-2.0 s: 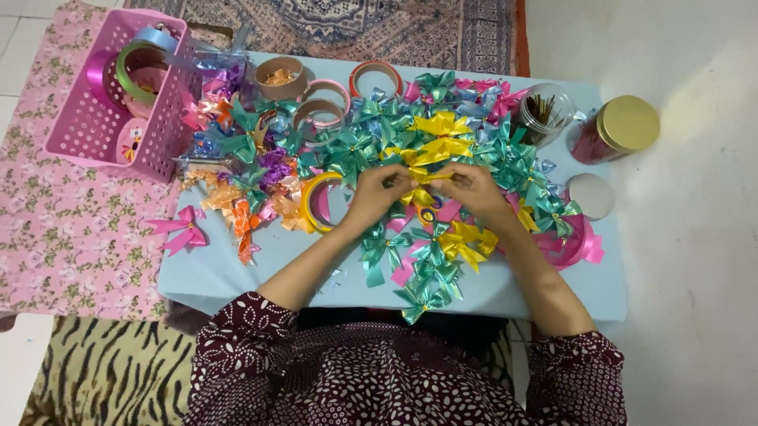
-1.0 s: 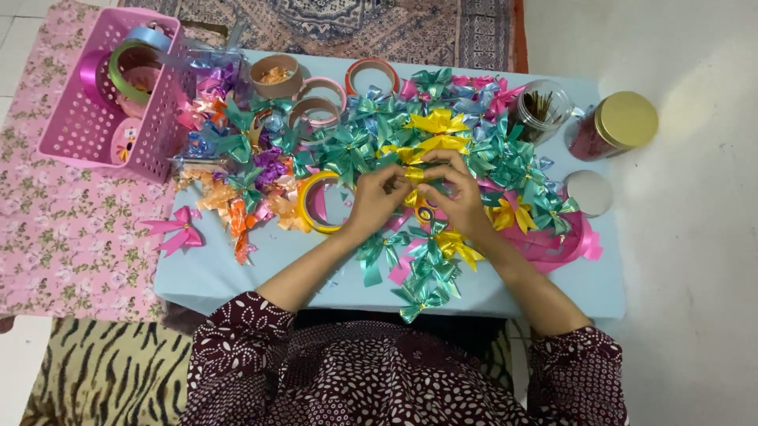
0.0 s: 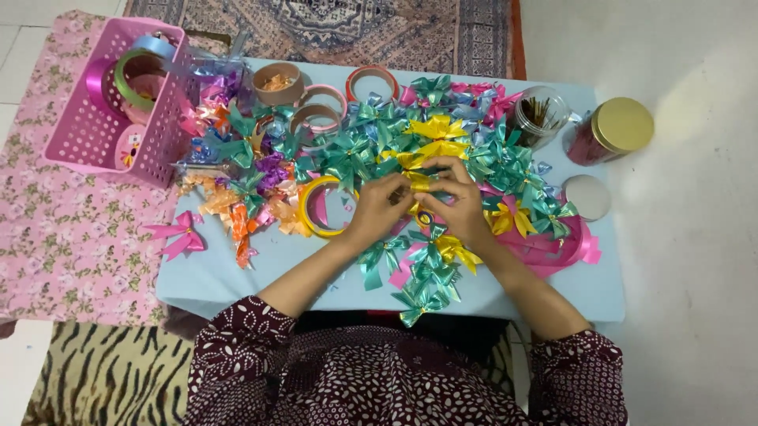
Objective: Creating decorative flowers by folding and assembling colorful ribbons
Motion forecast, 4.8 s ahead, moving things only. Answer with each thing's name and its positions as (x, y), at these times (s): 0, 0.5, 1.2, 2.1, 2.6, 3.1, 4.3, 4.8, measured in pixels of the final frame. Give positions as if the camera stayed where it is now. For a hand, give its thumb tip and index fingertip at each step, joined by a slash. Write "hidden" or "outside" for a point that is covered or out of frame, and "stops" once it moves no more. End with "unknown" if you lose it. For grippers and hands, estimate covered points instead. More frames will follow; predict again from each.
small orange scissors: (423, 217) (423, 217) (423, 217) (423, 217) (421, 209) (416, 202) (430, 216) (424, 203)
yellow ribbon roll: (323, 207) (323, 207) (323, 207) (323, 207) (323, 207) (323, 207) (396, 183) (419, 189)
left hand: (411, 193)/(413, 189) (411, 197)/(412, 195) (405, 172)/(413, 156) (416, 187)/(426, 175) (405, 173)/(413, 158) (387, 165)/(385, 163) (387, 217)/(393, 214) (382, 190)/(395, 171)
right hand: (414, 195)/(424, 199) (417, 193)/(420, 197) (445, 170)/(447, 165) (454, 184)/(451, 181) (434, 209)/(434, 203) (413, 212)/(420, 195) (441, 188)/(423, 181) (436, 186)/(436, 159)

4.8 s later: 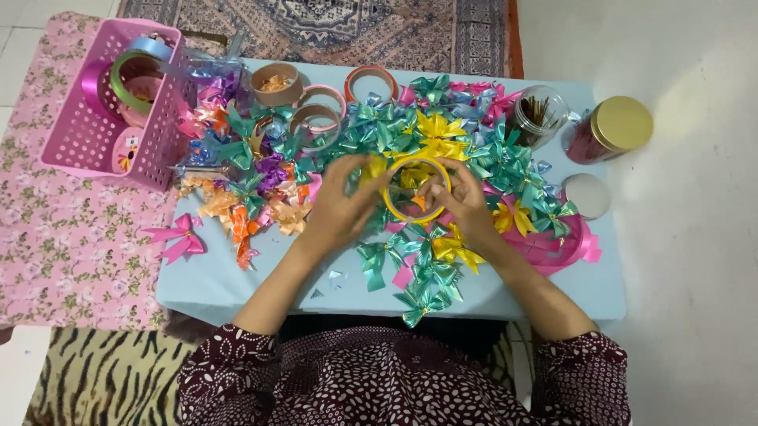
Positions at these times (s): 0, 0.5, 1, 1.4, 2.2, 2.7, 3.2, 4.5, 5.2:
small orange scissors: (423, 204) (411, 200) (424, 206) (440, 206) stops
yellow ribbon roll: (417, 189) (400, 206) (381, 216) (386, 225) (385, 228) (379, 226) (385, 224) (390, 227) (379, 228)
pink satin ribbon: (550, 243) (550, 243) (550, 243) (550, 243) (550, 243) (458, 168) (409, 184) (405, 178) (436, 207)
left hand: (380, 191)/(392, 172) (359, 174)/(355, 157) (381, 166)/(391, 161) (397, 177)/(406, 149) (408, 186)/(429, 180) (430, 198)/(446, 194) (400, 164)/(417, 159) (395, 168)/(411, 163) (411, 204)/(426, 200)
right hand: (435, 186)/(433, 159) (416, 206)/(412, 171) (408, 211)/(405, 184) (480, 177)/(477, 172) (456, 183)/(464, 186) (469, 176)/(476, 189) (426, 217)/(434, 224) (419, 213)/(429, 222) (415, 203)/(410, 155)

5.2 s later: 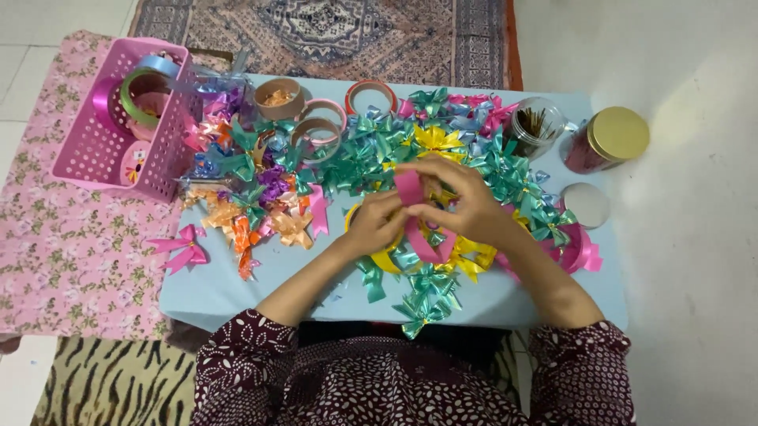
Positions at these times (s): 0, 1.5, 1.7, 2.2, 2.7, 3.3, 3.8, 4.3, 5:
pink satin ribbon: (415, 211) (451, 125) (454, 121) (452, 120) (453, 125) (476, 118) (489, 119) (496, 119) (492, 128)
left hand: (407, 210)/(422, 205) (449, 139)/(461, 140) (451, 133)/(461, 145) (445, 130)/(455, 137) (449, 132)/(463, 135) (449, 150)/(458, 130) (456, 156)/(454, 136) (447, 159)/(462, 148) (425, 189)/(428, 183)
right hand: (408, 208)/(402, 162) (463, 119)/(476, 109) (462, 120)/(476, 103) (465, 111)/(468, 92) (469, 102)/(467, 94) (511, 88)/(515, 80) (542, 77)/(546, 72) (557, 58)/(561, 55) (583, 45)/(583, 40)

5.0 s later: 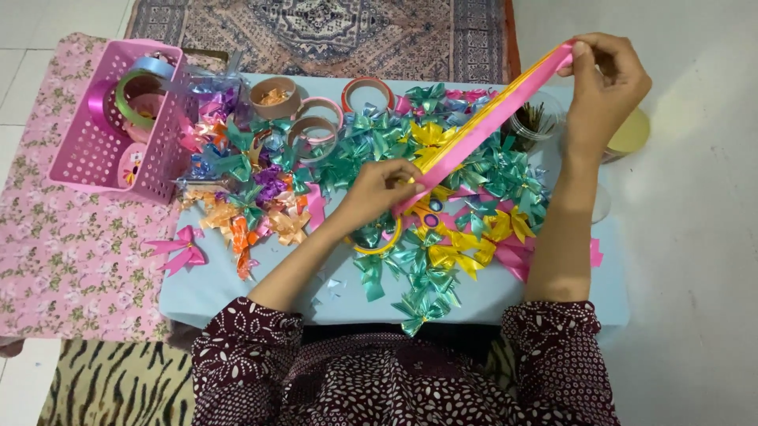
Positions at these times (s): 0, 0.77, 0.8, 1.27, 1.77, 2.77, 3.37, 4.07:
small orange scissors: (426, 214) (426, 214) (426, 214) (426, 214) (426, 214) (423, 216) (460, 219) (442, 219)
pink satin ribbon: (486, 128) (526, 119) (525, 119) (516, 124) (458, 140) (420, 152) (416, 149) (426, 154)
left hand: (420, 190)/(423, 183) (413, 207)/(432, 200) (413, 207)/(433, 198) (406, 224)/(434, 204) (407, 219)/(429, 194) (403, 200)/(417, 173) (402, 198)/(417, 170) (403, 206)/(423, 177)
right hand: (576, 43)/(576, 39) (647, 30)/(643, 28) (648, 30)/(643, 27) (634, 35)/(631, 31) (543, 77)/(547, 60) (426, 227)/(414, 200) (470, 230)/(450, 206) (455, 232)/(430, 209)

